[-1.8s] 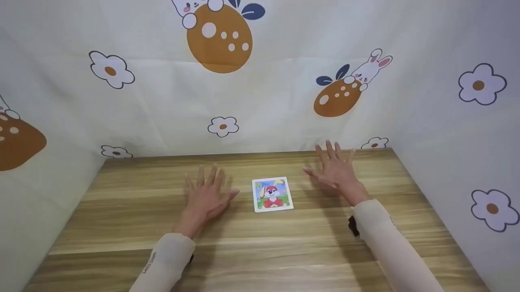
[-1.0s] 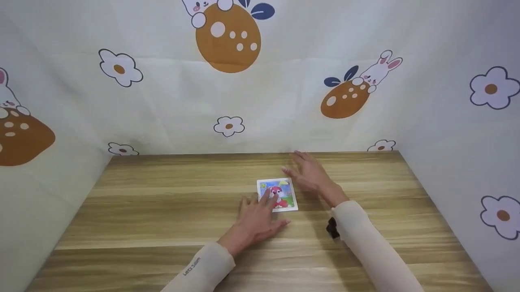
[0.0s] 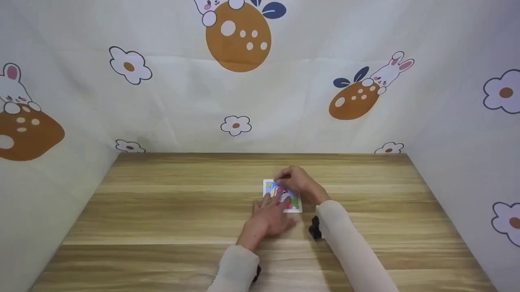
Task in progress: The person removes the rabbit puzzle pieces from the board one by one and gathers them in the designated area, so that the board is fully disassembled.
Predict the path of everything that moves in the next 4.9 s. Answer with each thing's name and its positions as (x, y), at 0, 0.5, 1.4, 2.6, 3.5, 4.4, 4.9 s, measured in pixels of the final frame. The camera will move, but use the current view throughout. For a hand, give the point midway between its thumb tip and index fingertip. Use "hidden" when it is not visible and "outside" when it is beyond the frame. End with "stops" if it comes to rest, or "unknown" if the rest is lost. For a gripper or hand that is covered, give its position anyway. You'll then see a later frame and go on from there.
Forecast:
green and blue corner puzzle piece: (270, 186) (270, 186) (269, 185) (294, 174) (309, 183) stops
right hand: (273, 183) (274, 185) (271, 183) (295, 172) (309, 180) (306, 183) (291, 179)

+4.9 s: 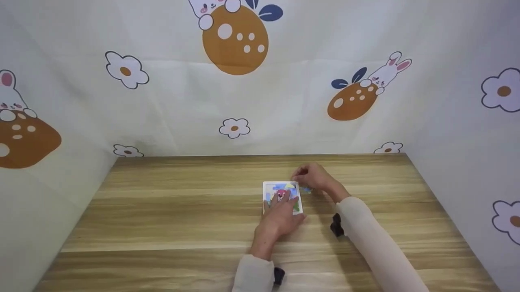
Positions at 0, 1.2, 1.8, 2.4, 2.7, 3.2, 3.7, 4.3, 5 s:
blue and red edge puzzle piece: (280, 188) (280, 188) (280, 187) (281, 186) (283, 181) (297, 173) (314, 179) (321, 187) (321, 187)
right hand: (291, 180) (279, 190) (278, 190) (279, 186) (281, 179) (295, 173) (314, 178) (320, 185) (319, 187)

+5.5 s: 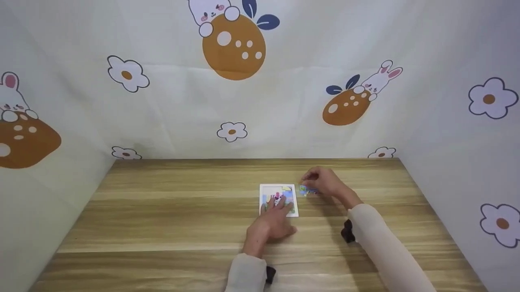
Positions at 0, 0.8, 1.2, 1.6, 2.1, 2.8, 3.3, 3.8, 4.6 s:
yellow and blue corner puzzle piece: (288, 191) (288, 191) (288, 191) (287, 192) (288, 191) (302, 184) (322, 183) (332, 190) (334, 189)
right hand: (300, 185) (282, 192) (282, 195) (282, 196) (284, 191) (299, 181) (319, 180) (329, 187) (329, 189)

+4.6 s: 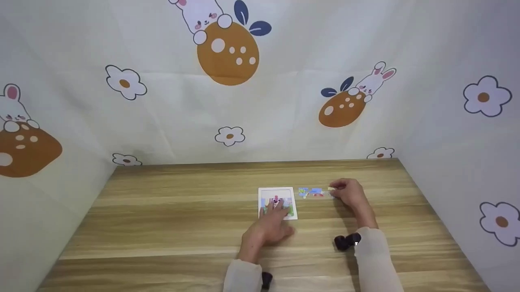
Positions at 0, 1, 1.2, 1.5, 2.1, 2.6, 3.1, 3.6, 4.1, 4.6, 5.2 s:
blue puzzle piece with yellow bat: (264, 201) (264, 201) (264, 201) (264, 201) (264, 201) (264, 201) (266, 201) (269, 198) (286, 192) (307, 197) (306, 202)
left hand: (289, 221) (283, 228) stops
right hand: (328, 191) (286, 187) (276, 192) (268, 198) (267, 203) (269, 201) (267, 200) (270, 196) (288, 190) (310, 195) (307, 203)

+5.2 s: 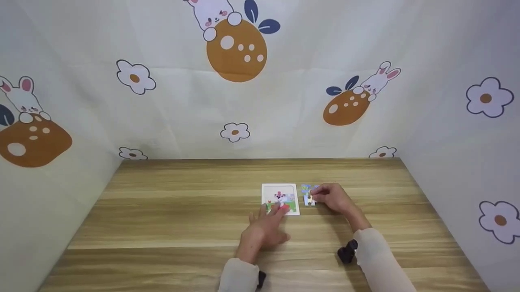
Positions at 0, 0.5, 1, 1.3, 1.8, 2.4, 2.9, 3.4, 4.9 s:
rabbit face puzzle piece: (279, 197) (279, 197) (279, 197) (279, 197) (279, 197) (279, 197) (281, 199) (280, 198) (308, 191)
right hand: (310, 199) (308, 201) (296, 194) (290, 191) (279, 194) (278, 195) (278, 194) (277, 194) (305, 186)

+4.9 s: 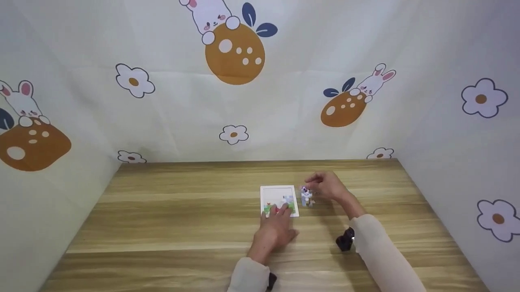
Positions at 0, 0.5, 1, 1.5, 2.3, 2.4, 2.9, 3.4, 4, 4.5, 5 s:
rabbit face puzzle piece: (306, 192) (321, 201) (320, 202) (321, 201) hidden hidden hidden hidden hidden (321, 201) (321, 201)
pale blue and white puzzle piece: (288, 200) (288, 200) (288, 200) (288, 200) (288, 200) (288, 200) (288, 200) (289, 200) (288, 199) (305, 190) (332, 191)
left hand: (291, 222) (291, 222) (291, 222) (291, 222) (283, 227) (284, 230) (286, 235) stops
right hand: (304, 187) (316, 196) (317, 203) (317, 203) (293, 198) (291, 199) (288, 201) (288, 203) (290, 200) (307, 189) (333, 190)

